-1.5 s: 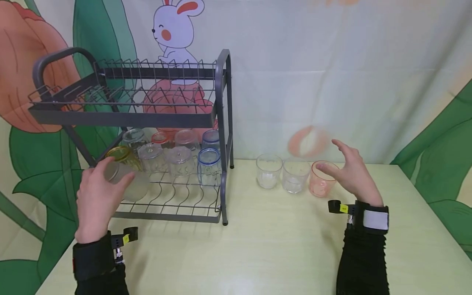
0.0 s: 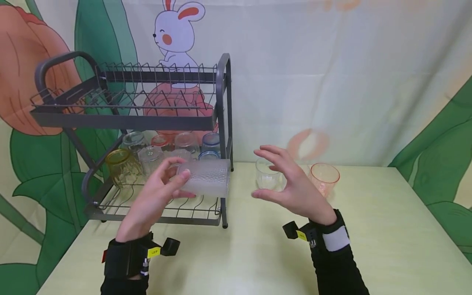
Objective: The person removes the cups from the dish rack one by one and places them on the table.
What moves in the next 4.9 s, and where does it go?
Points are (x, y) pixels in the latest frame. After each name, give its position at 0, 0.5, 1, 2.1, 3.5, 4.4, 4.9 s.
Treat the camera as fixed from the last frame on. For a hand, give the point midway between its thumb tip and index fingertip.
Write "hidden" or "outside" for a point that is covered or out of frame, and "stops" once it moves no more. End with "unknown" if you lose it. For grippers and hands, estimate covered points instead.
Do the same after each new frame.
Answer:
frosted textured glass: (203, 178) (219, 178) (229, 183) (299, 197) (352, 187) stops
blue-rimmed faceted glass: (210, 158) (210, 158) (210, 158) (210, 158) (212, 170) stops
left hand: (189, 165) (200, 165) (211, 170) (200, 177) (216, 163) stops
right hand: (248, 171) (234, 177) (234, 177) (287, 191) (329, 175) stops

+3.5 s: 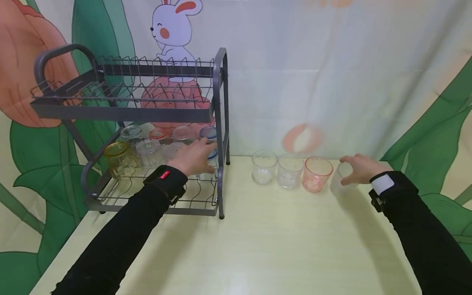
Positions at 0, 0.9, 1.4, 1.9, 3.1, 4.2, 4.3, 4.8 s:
blue-rimmed faceted glass: (209, 161) (211, 159) (209, 162) (208, 161) (194, 163) (241, 167) (248, 168) (253, 170)
left hand: (214, 157) (215, 158) (214, 157) (211, 153) (193, 148) (215, 162) (220, 164) (232, 165)
right hand: (323, 169) (322, 166) (321, 166) (319, 166) (279, 160) (244, 170) (244, 171) (249, 168)

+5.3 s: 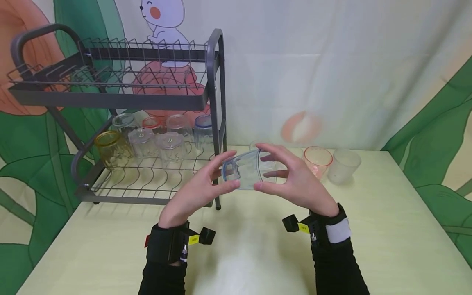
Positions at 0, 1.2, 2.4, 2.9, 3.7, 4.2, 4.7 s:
blue-rimmed faceted glass: (243, 170) (264, 175) (260, 179) (257, 178) (267, 179) stops
left hand: (232, 164) (184, 141) (186, 142) (185, 143) (186, 143) (182, 143) (177, 145)

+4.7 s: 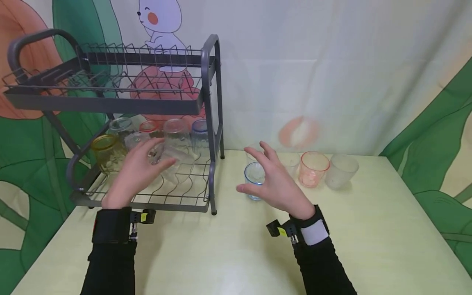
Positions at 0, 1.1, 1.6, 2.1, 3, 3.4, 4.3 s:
clear glass mug with handle: (172, 158) (189, 174) (198, 175) (202, 177) (215, 176) (218, 175) (256, 183)
left hand: (174, 148) (178, 157) (188, 156) (193, 159) (202, 157) (203, 158) (203, 166)
right hand: (236, 166) (213, 175) (210, 174) (206, 174) (212, 172) (214, 171) (247, 175)

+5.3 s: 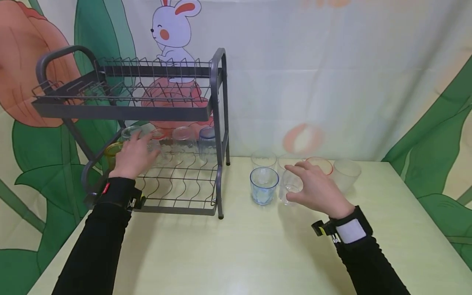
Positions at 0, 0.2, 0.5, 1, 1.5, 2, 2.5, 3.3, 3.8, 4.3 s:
clear faceted tumbler: (151, 154) (152, 154) (154, 153) (155, 152) (154, 153) (154, 152) (155, 151) (156, 154) (155, 163) (177, 183)
left hand: (162, 142) (163, 140) (167, 144) (167, 146) (165, 146) (165, 146) (166, 146) (163, 149) (160, 156) (170, 166)
right hand: (277, 177) (277, 175) (278, 172) (279, 175) (274, 175) (275, 175) (275, 175) (274, 170) (275, 165) (273, 166)

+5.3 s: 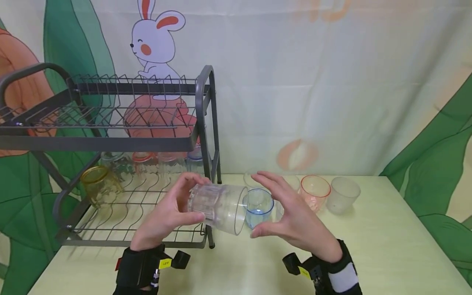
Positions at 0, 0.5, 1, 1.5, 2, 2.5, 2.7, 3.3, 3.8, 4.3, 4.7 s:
clear faceted tumbler: (218, 206) (232, 198) (236, 200) (239, 202) (283, 189) (324, 191) (334, 195) (334, 213) (325, 219) (321, 218) (320, 219)
left hand: (204, 192) (214, 190) (221, 192) (222, 193) (186, 178) (146, 168) (134, 169) (119, 169) (117, 172) (123, 170) (121, 172)
right hand: (244, 198) (241, 193) (238, 192) (243, 195) (280, 183) (312, 181) (318, 183) (316, 197) (305, 203) (301, 204) (300, 200)

